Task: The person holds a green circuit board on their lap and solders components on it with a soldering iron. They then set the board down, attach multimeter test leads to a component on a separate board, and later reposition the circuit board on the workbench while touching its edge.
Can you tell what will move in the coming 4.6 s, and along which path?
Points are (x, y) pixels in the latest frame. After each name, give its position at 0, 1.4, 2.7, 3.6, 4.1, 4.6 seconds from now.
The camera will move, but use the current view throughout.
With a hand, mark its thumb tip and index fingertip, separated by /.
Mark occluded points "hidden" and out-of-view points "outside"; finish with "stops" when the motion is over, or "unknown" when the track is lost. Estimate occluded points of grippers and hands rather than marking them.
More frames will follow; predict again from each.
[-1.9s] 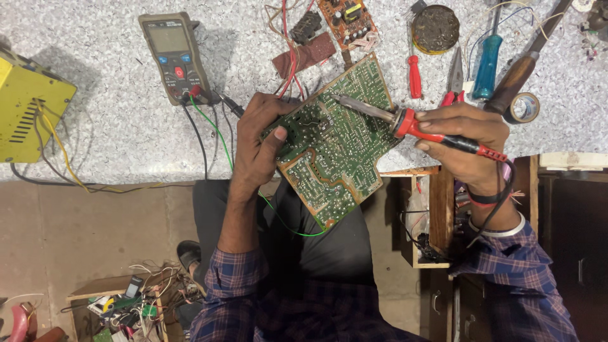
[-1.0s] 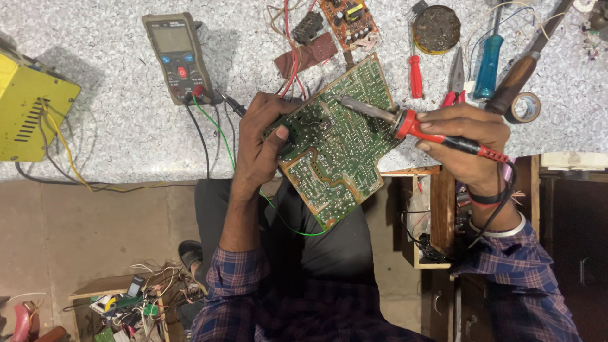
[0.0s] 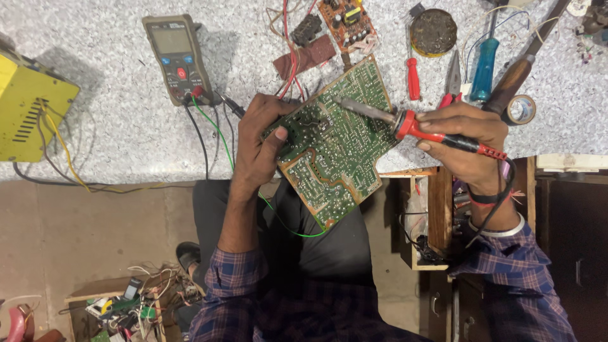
red and black soldering iron: (419, 129) (421, 125) (435, 117) (430, 124) (429, 128) (433, 125)
right hand: (418, 145)/(425, 126) (419, 140)/(426, 123) (435, 130)/(443, 113) (428, 140)/(435, 124) stops

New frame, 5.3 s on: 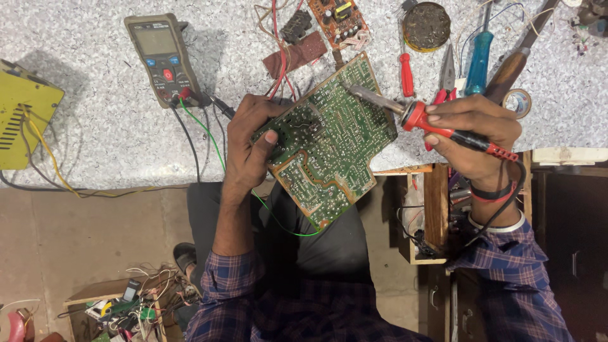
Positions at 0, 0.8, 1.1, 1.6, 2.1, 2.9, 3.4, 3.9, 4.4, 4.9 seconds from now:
red and black soldering iron: (427, 122) (421, 126) (420, 126) (417, 127) (413, 126) (412, 126) (409, 130) stops
right hand: (424, 135)/(435, 120) (418, 139)/(427, 123) (417, 138)/(426, 125) (415, 139)/(423, 125) (410, 138)/(419, 125) (411, 136)/(420, 120) (408, 140)/(416, 124) (409, 141)/(417, 126) stops

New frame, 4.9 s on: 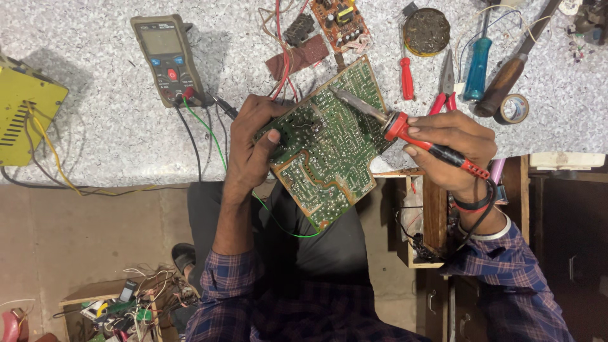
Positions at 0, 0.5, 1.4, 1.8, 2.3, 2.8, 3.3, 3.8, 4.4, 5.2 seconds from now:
large green circuit board: (325, 142) (325, 142) (325, 141) (326, 142) (333, 143) (327, 134) (327, 136) (323, 135) (326, 138) (336, 156)
red and black soldering iron: (409, 134) (408, 135) (402, 141) (413, 126) (433, 118) outside outside (606, 88) (595, 89) (595, 89)
left hand: (280, 135)/(289, 112) (279, 134)/(290, 111) (280, 136)/(291, 109) (280, 131)/(292, 109) (282, 130)/(291, 107) (276, 124)/(285, 101) (278, 122)/(286, 100) (274, 123)/(283, 102) (271, 128)/(285, 107) (291, 143)/(302, 119)
right hand: (406, 145)/(414, 133) (405, 147)/(413, 132) (399, 151)/(407, 137) (410, 138)/(417, 123) (435, 127)/(439, 113) outside outside (594, 96)/outside (468, 116)/(459, 105) (373, 37)/(367, 26)

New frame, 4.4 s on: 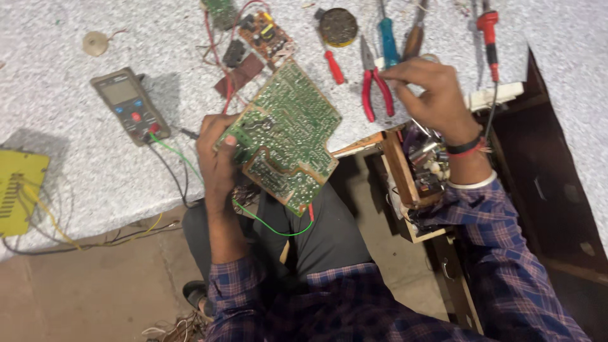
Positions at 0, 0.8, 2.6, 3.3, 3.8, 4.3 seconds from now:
large green circuit board: (285, 136) (297, 147) (268, 41) (310, 64) (267, 49) (246, 40)
small black connector block: (234, 53) (234, 53) outside (390, 27) (337, 76) (311, 86)
left hand: (233, 137)/(243, 120) (254, 146)/(260, 126) (264, 35)/(256, 24) (313, 134)/(319, 127) (291, 132)/(299, 117) (240, 68)/(191, 15)
right hand: (397, 84)/(386, 77) (296, 42)/(289, 35) outside (394, 51)/(414, 4) (353, 85)/(337, 73) (321, 94)/(305, 76)

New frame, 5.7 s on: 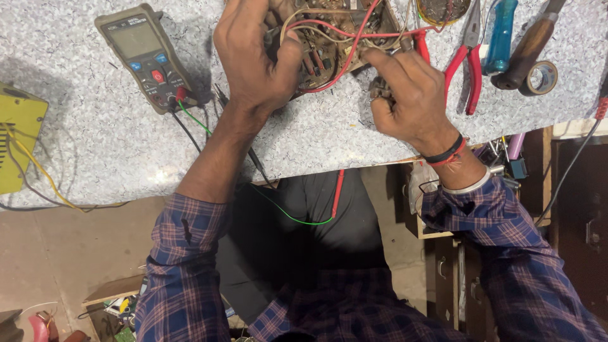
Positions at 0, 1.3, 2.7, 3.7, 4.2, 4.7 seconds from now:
large green circuit board: (318, 33) (321, 35) (328, 16) stops
small black connector block: (382, 89) (379, 91) (364, 95) (361, 94) (371, 83) (384, 60)
left hand: (291, 34)/(283, 22) (294, 35)/(284, 25) (321, 54)/(309, 39) (307, 42)/(294, 25) (329, 68)/(314, 30) (345, 106)/(345, 47)
right hand: (385, 92)/(369, 51) (384, 94)/(364, 61) (374, 61)/(377, 61) (370, 96)/(382, 71) (376, 94)/(380, 70) (407, 61)/(395, 47)

